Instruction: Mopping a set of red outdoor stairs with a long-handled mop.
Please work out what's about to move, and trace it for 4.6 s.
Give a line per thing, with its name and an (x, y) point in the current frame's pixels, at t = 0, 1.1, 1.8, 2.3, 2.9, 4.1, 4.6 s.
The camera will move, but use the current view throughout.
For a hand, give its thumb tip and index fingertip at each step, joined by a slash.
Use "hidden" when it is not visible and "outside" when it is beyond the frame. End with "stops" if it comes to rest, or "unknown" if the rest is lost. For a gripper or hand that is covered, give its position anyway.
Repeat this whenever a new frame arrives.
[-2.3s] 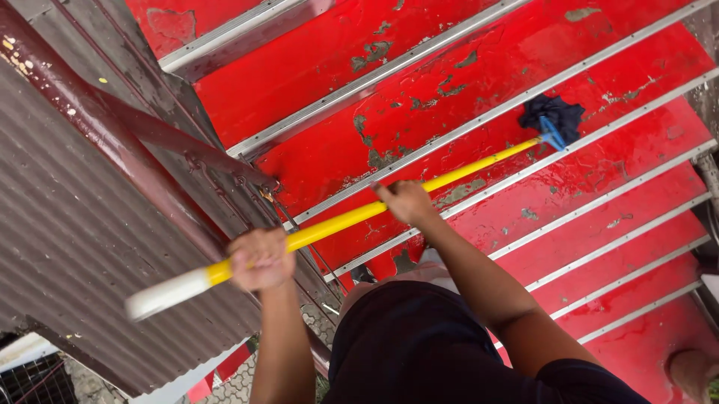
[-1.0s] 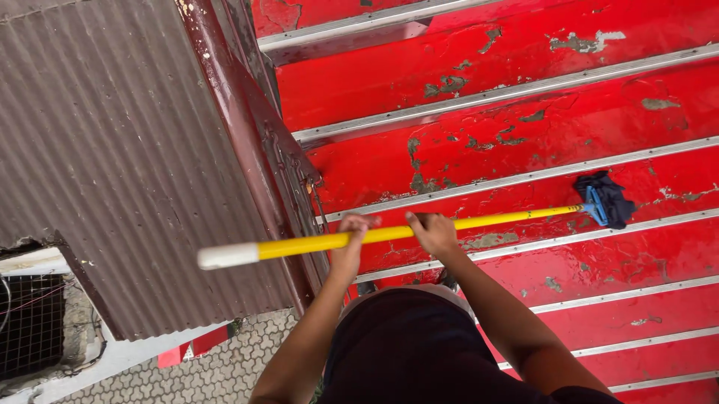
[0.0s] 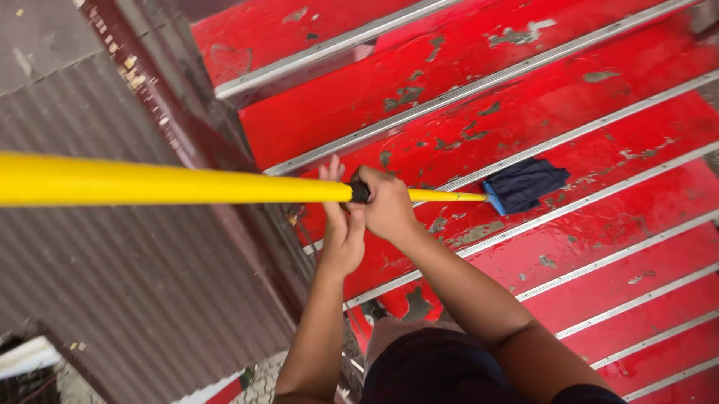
yellow-handled mop with dark cloth head: (376, 193) (636, 123) (708, 88) (711, 79) (645, 109) (650, 109) (660, 113)
left hand: (352, 213)/(317, 169) (623, 146)/(619, 129) (647, 132)/(634, 137) (650, 123)/(641, 124) (594, 150)/(586, 148) (600, 151)/(589, 144) (615, 151)/(602, 145)
right hand: (345, 200)/(360, 188) (665, 87)/(677, 96) outside outside (678, 78)/(690, 87) outside/(715, 86) outside/(711, 109)

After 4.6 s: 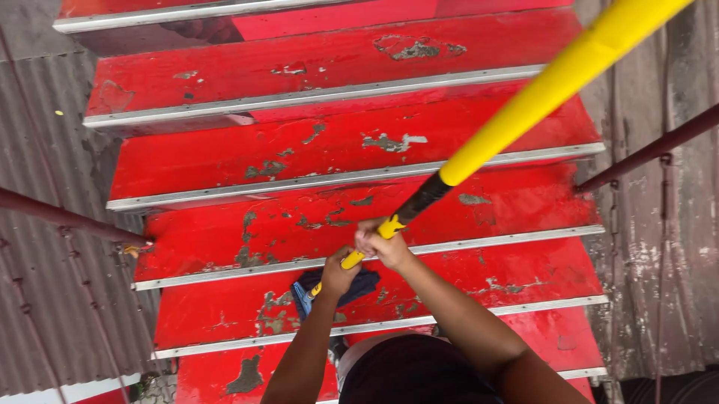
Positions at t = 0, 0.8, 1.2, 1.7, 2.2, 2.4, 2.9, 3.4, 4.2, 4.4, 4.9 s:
yellow-handled mop with dark cloth head: (375, 239) (470, 237) (377, 253) (381, 255) (472, 254) (476, 262) (400, 284) (422, 290) (482, 262) (441, 263) (409, 280)
left hand: (364, 261)/(359, 252) (457, 254)/(453, 254) (362, 268)/(359, 263) (366, 275)/(362, 256) (469, 265)/(471, 257) (470, 275)/(473, 264) (371, 294)/(367, 287) (391, 297)/(387, 292) (466, 277)/(458, 282) (420, 278)/(415, 278) (380, 291)/(377, 285)
right hand: (363, 246)/(368, 251) (474, 232)/(478, 242) (380, 248)/(385, 258) (370, 245)/(382, 255) (458, 245)/(473, 258) (462, 258)/(475, 268) (400, 289)/(409, 295) (418, 293)/(426, 303) (480, 259)/(493, 269) (440, 260)/(448, 268) (408, 274)/(421, 286)

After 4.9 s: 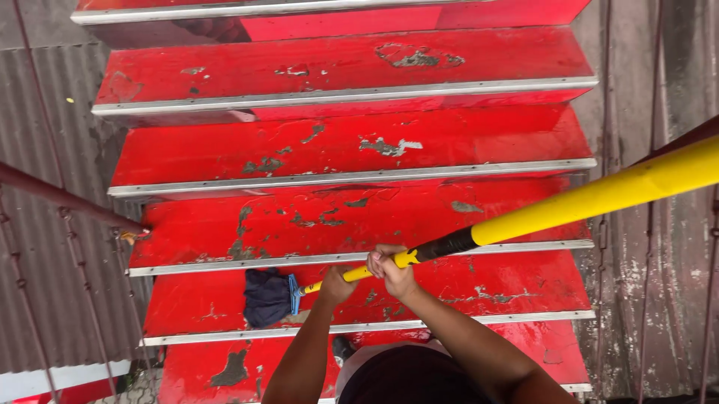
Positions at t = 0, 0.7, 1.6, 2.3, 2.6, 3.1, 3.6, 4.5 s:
yellow-handled mop with dark cloth head: (382, 266) (474, 256) (387, 268) (497, 252) (453, 258) (411, 284) (473, 271) (449, 258)
left hand: (358, 277)/(356, 271) (470, 266)/(471, 251) (355, 274)/(353, 271) (483, 269)/(477, 270) (456, 269)/(457, 250) (376, 290)/(371, 284) (435, 280)/(431, 272) (425, 273)/(418, 271)
right hand: (375, 253)/(386, 267) (452, 247)/(468, 261) (389, 266)/(398, 272) (492, 236)/(508, 254) (441, 255)/(456, 263) (413, 286)/(423, 293) (481, 262)/(485, 279) (449, 263)/(461, 268)

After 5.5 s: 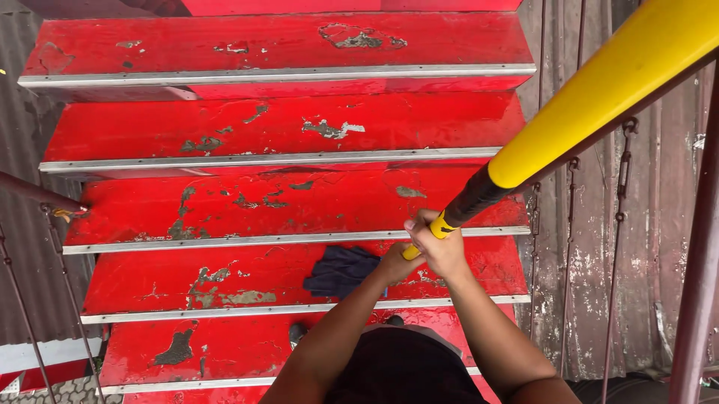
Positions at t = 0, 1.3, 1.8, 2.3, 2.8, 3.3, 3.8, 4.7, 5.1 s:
yellow-handled mop with dark cloth head: (429, 236) (357, 233) (414, 212) (359, 223) (329, 250) (418, 224) (402, 222) (402, 228) (432, 210)
left hand: (427, 258)/(422, 258) (345, 251)/(345, 249) (415, 236)/(410, 242) (344, 243)/(342, 240) (307, 262)/(307, 256) (416, 247)/(409, 252) (387, 246)/(381, 247) (384, 249)/(380, 249) (433, 235)/(432, 235)
right hand: (410, 223)/(425, 240) (336, 220)/(347, 235) (390, 193)/(407, 210) (348, 216)/(362, 224) (316, 240)/(327, 249) (399, 205)/(406, 221) (390, 207)/(404, 220) (387, 202)/(398, 220) (416, 184)/(434, 202)

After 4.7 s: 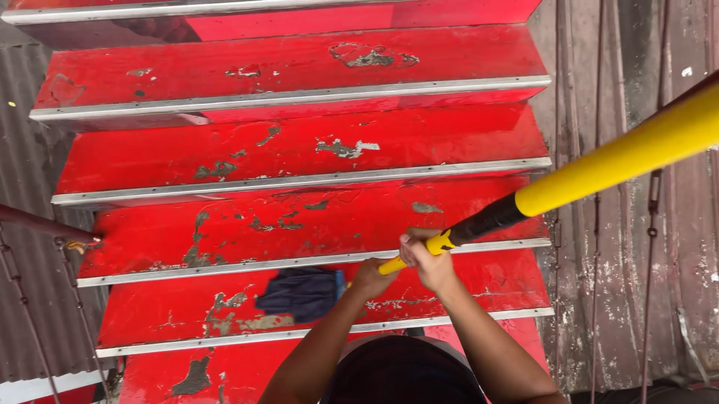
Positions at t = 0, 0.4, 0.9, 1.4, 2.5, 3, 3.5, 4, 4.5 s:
yellow-handled mop with dark cloth head: (416, 255) (445, 236) (404, 253) (376, 276) (398, 282) (398, 283) (412, 270) (345, 246) (262, 268)
left hand: (397, 272)/(392, 270) (445, 256)/(444, 254) (384, 265)/(378, 260) (345, 286)/(338, 276) (362, 290)/(357, 279) (362, 289)/(354, 282) (420, 281)/(417, 271) (319, 260)/(310, 226) (266, 265)/(262, 269)
right hand: (404, 238)/(415, 255) (431, 219)/(451, 235) (410, 245)/(411, 255) (368, 280)/(369, 286) (404, 283)/(406, 290) (401, 280)/(405, 289) (393, 262)/(405, 273) (328, 243)/(344, 244) (294, 290)/(289, 272)

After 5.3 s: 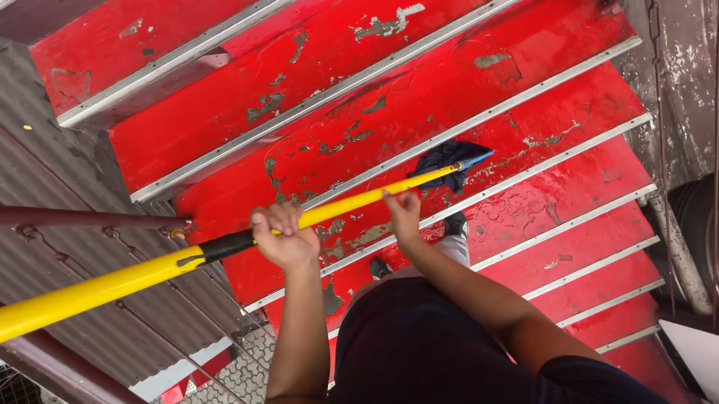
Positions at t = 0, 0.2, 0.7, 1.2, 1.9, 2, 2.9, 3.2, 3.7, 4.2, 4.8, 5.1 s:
yellow-handled mop with dark cloth head: (315, 215) (332, 228) (337, 233) (368, 237) (391, 281) (407, 286) (383, 306) (403, 299) (479, 256) (474, 259) (456, 258) (483, 252)
left hand: (261, 216)/(278, 225) (282, 232)/(291, 241) (297, 241)/(306, 239) (348, 245)/(353, 250) (357, 328)/(364, 326) (377, 343)/(381, 341) (340, 383)/(339, 373) (367, 382)/(362, 373) (467, 315)/(456, 312) (465, 338)/(454, 331) (469, 265)/(459, 267) (503, 273)/(495, 271)
right hand: (380, 191)/(393, 191) (400, 181)/(394, 189) (394, 193)/(386, 202) (407, 195)/(394, 207) (441, 220)/(426, 230) (442, 221)/(423, 234) (434, 209)/(432, 222) (444, 213)/(452, 223) (513, 179)/(517, 182) (503, 175)/(504, 180) (482, 202)/(488, 219) (487, 197)/(497, 209)

